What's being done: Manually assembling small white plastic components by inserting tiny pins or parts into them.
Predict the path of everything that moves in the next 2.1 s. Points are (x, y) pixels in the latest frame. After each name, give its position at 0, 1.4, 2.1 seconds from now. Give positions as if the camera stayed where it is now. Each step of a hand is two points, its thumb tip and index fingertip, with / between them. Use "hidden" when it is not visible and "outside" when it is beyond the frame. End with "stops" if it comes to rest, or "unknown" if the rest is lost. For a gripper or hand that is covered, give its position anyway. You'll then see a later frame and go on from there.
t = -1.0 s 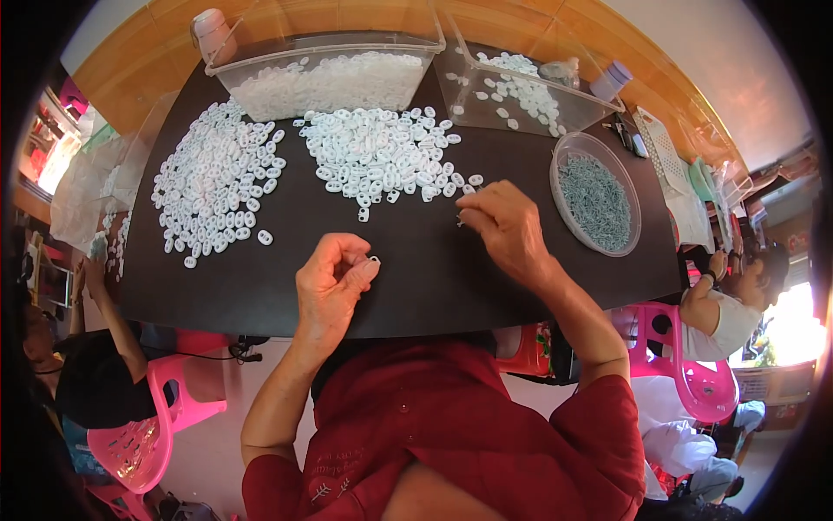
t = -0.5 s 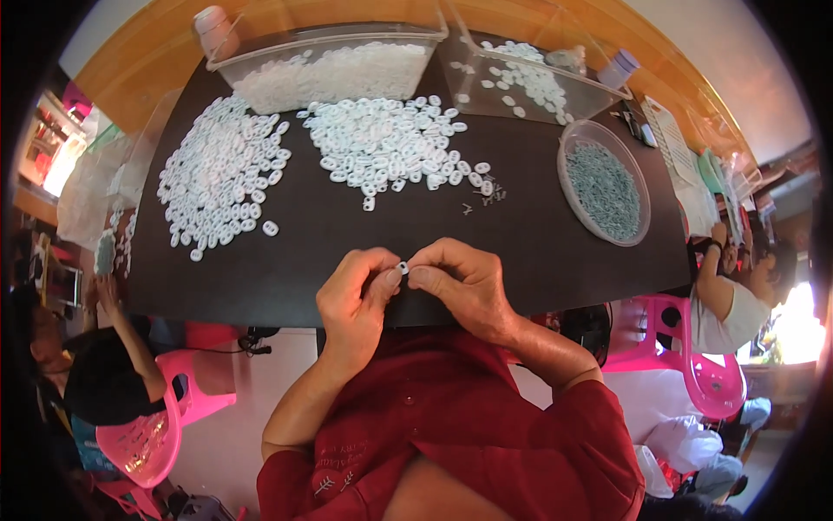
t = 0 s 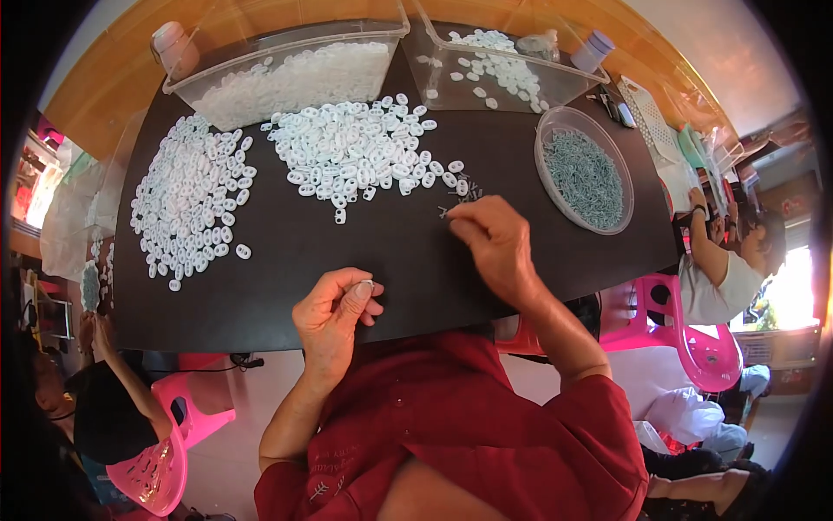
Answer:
tiny metal pin: (442, 214) (442, 214) (398, 230)
left hand: (366, 284)/(368, 276) (367, 287)/(369, 279) (352, 273)/(360, 263)
right hand: (454, 227)/(453, 220) (432, 194)/(437, 193) (405, 231)/(405, 228)

